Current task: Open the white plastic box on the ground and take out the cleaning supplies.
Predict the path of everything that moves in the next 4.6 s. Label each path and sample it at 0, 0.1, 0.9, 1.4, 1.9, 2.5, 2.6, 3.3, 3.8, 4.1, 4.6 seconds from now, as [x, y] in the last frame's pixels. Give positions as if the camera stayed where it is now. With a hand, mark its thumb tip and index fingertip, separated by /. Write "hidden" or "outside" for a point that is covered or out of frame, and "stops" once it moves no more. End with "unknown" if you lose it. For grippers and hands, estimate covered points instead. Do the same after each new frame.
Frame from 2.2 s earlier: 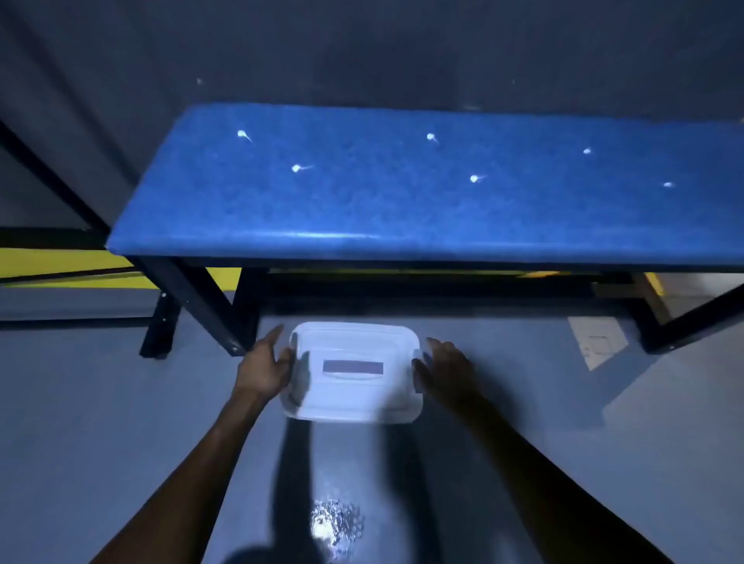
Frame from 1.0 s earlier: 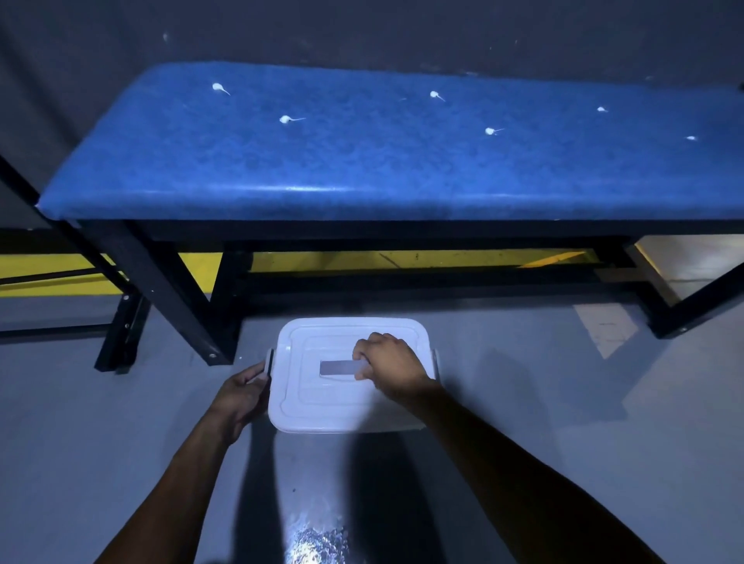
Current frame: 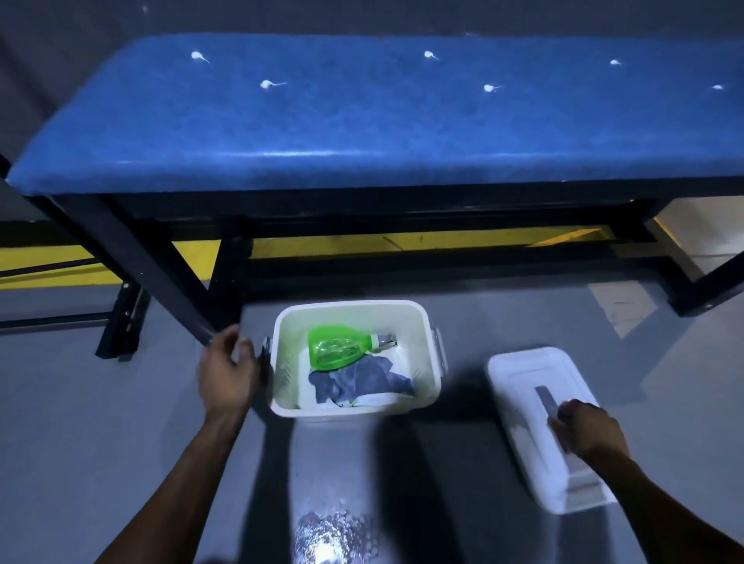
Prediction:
green spray bottle: [344, 347] [344, 347] [388, 307] [489, 308] [472, 367] stops
blue towel: [359, 380] [359, 380] [359, 380] [359, 380] [372, 375] [369, 335] [387, 320] [563, 141] [469, 333] stops
white and green tube: [374, 400] [374, 400] [374, 400] [374, 400] [374, 400] [374, 400] [374, 400] [374, 400] [381, 389] stops
left hand: [244, 338]/[241, 330] [278, 319]/[276, 305] [401, 341]/[376, 292] [379, 341]/[359, 287] [365, 379]/[372, 350] [370, 304]/[370, 301] [385, 295]/[389, 291] [339, 328]/[348, 316] [362, 406]/[370, 375] [358, 395]/[354, 384] [353, 406]/[345, 394]
right hand: [550, 423]/[570, 432] [544, 415]/[566, 421] [431, 333]/[433, 315] [470, 321]/[488, 307] [462, 394]/[477, 367] [463, 308]/[455, 281] [418, 318]/[417, 281] [569, 141]/[560, 120] [495, 325]/[477, 300] [496, 276]/[484, 265] [425, 328]/[415, 316]

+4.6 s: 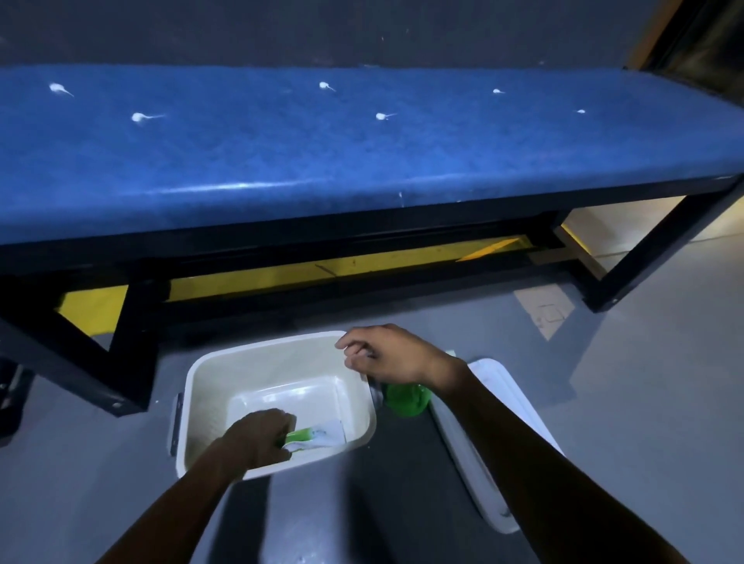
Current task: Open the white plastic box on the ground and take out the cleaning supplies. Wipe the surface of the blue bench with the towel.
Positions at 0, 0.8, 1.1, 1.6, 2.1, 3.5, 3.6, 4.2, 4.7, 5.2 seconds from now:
blue towel: [403, 356] [403, 356] [403, 356] [403, 356] [399, 362] [200, 88] [159, 80] [259, 77] [135, 63] [165, 60]
white and green tube: [307, 436] [306, 335] [434, 285] [456, 344] [359, 295] stops
left hand: [288, 454]/[279, 442] [289, 340]/[284, 333] [263, 308]/[270, 278] [304, 378]/[316, 361] [316, 354]/[342, 318] [65, 146]/[15, 121] [62, 143]/[6, 120] [29, 136]/outside [35, 141]/outside [31, 138]/outside
right hand: [350, 360]/[339, 347] [323, 348]/[328, 323] [453, 299]/[461, 297] [448, 353]/[456, 333] [404, 363]/[399, 359] [110, 83]/[104, 47] [67, 71]/[58, 48] [207, 95]/[229, 95] [88, 104]/[131, 111] [54, 68]/[86, 98]

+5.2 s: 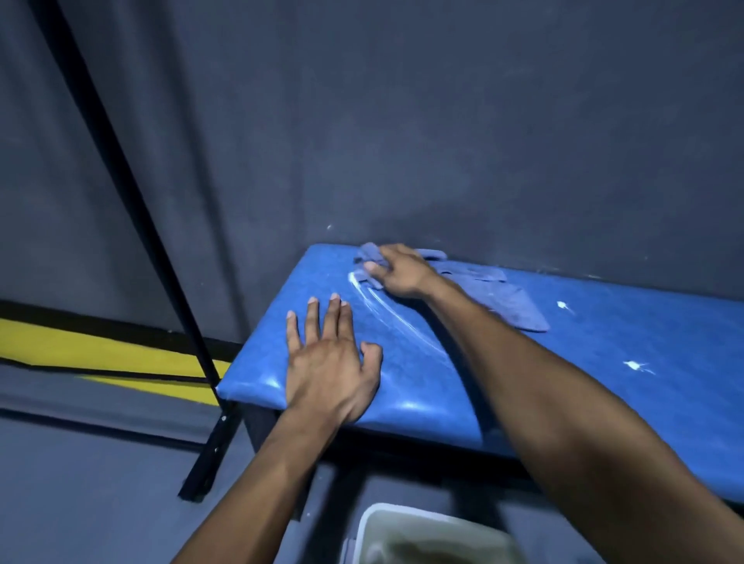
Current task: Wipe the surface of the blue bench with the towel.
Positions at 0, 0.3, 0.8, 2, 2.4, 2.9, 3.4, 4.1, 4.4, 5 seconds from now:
blue towel: [448, 279] [456, 314] [416, 269] [393, 305] [459, 317] [424, 349] [386, 309] [574, 323] [533, 291] [528, 289]
left hand: [365, 341]/[340, 300] [366, 342]/[339, 304] [364, 341]/[339, 302] [366, 342]/[339, 303] [366, 341]/[339, 302] [366, 341]/[334, 302] [365, 343]/[335, 304] [485, 349]/[451, 306] [477, 347]/[449, 304] [474, 345]/[447, 304]
right hand: [369, 268]/[375, 282] [418, 338]/[417, 327] [385, 268]/[418, 262] [389, 302]/[395, 279] [452, 305]/[460, 284] [431, 360]/[406, 318] [397, 323]/[386, 288] [589, 321]/[597, 294] [536, 295]/[526, 283] [523, 290]/[526, 270]

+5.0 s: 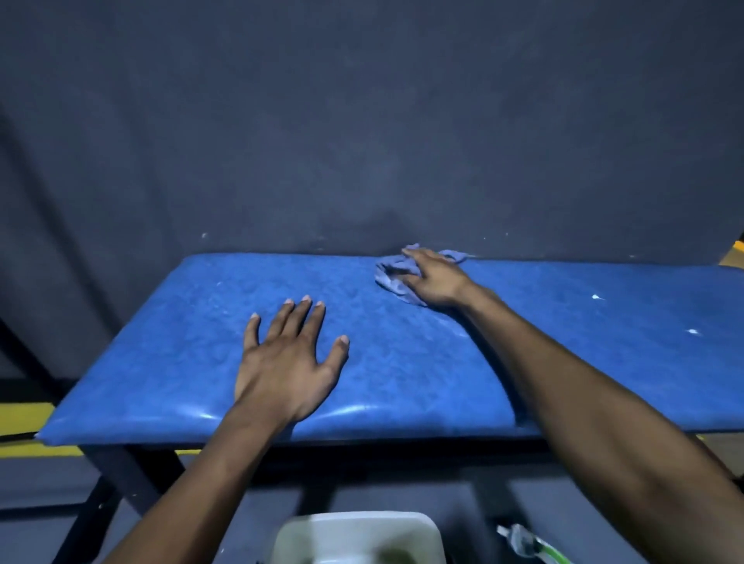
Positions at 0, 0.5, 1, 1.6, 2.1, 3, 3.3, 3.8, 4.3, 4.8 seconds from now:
blue towel: [409, 274] [478, 331] [382, 311] [377, 286] [496, 316] [403, 287] [448, 337] [701, 328] [584, 303] [630, 297]
left hand: [341, 335]/[320, 298] [333, 337]/[318, 298] [330, 336]/[309, 300] [329, 337]/[307, 300] [327, 337]/[306, 302] [320, 333]/[309, 300] [336, 341]/[320, 307] [512, 353]/[481, 315] [541, 348]/[510, 309] [536, 345]/[504, 307]
right hand: [399, 276]/[404, 256] [478, 345]/[469, 309] [388, 325]/[375, 292] [374, 297]/[368, 275] [487, 317]/[488, 296] [396, 299]/[393, 289] [468, 348]/[444, 316] [713, 336]/[707, 318] [585, 326]/[569, 306] [616, 300]/[612, 301]

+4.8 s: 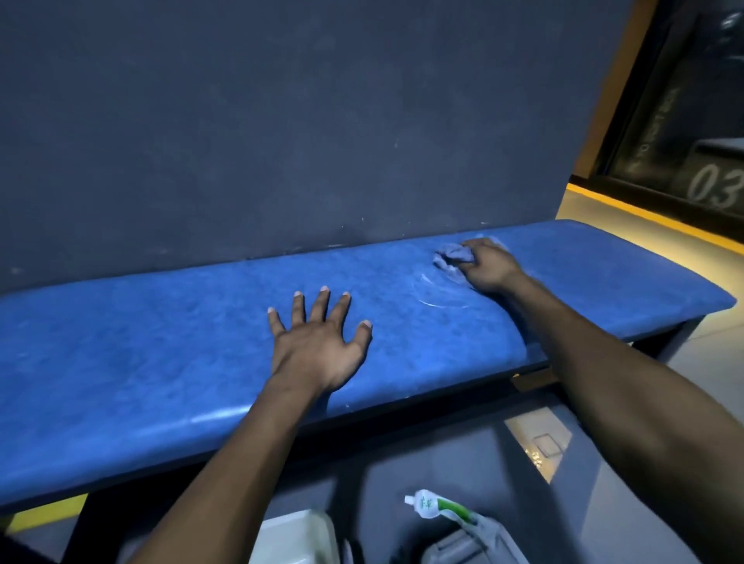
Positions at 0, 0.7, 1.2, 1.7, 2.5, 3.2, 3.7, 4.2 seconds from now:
blue towel: [463, 261] [460, 256] [481, 277] [443, 311] [328, 337] [288, 354] [240, 309] [242, 270]
left hand: [366, 322]/[345, 291] [361, 319]/[338, 289] [365, 320]/[346, 292] [357, 317]/[339, 288] [179, 356]/[169, 318] [176, 354]/[166, 318] [164, 351]/[165, 316] [166, 352]/[166, 317]
right hand: [449, 265]/[452, 267] [444, 264]/[454, 265] [477, 286]/[476, 270] [441, 318]/[435, 300] [324, 359]/[311, 326] [280, 375]/[260, 344] [236, 329]/[226, 302] [237, 281]/[235, 274]

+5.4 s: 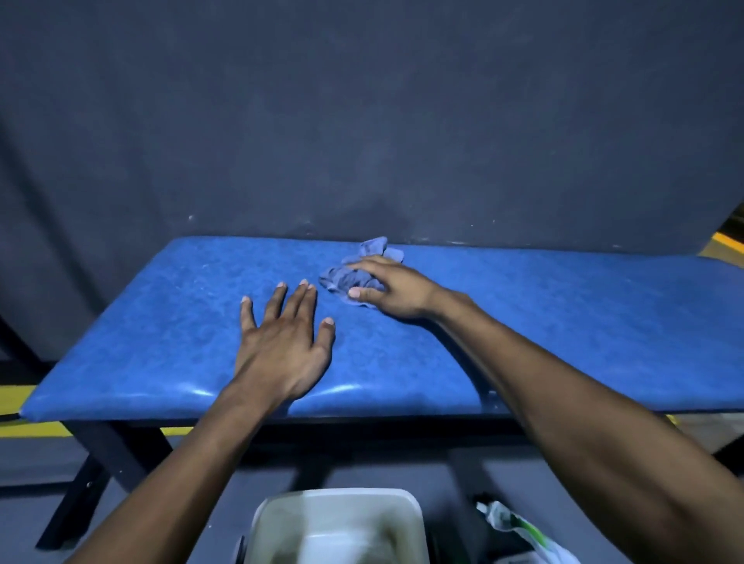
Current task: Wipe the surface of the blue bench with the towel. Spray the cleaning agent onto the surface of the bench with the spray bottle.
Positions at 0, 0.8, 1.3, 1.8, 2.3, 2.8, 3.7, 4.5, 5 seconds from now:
green spray bottle: hidden outside outside outside outside outside [601, 344] [530, 332] [532, 336]
blue towel: [360, 273] [492, 517] [467, 522] stops
left hand: [327, 318]/[310, 284] [346, 342]/[351, 307] [344, 336]/[353, 304] [343, 335]/[352, 304] [343, 335]/[353, 304] [343, 334]/[353, 304] [342, 334]/[350, 301] stops
right hand: [353, 293]/[349, 270] [487, 529]/[483, 486] unknown

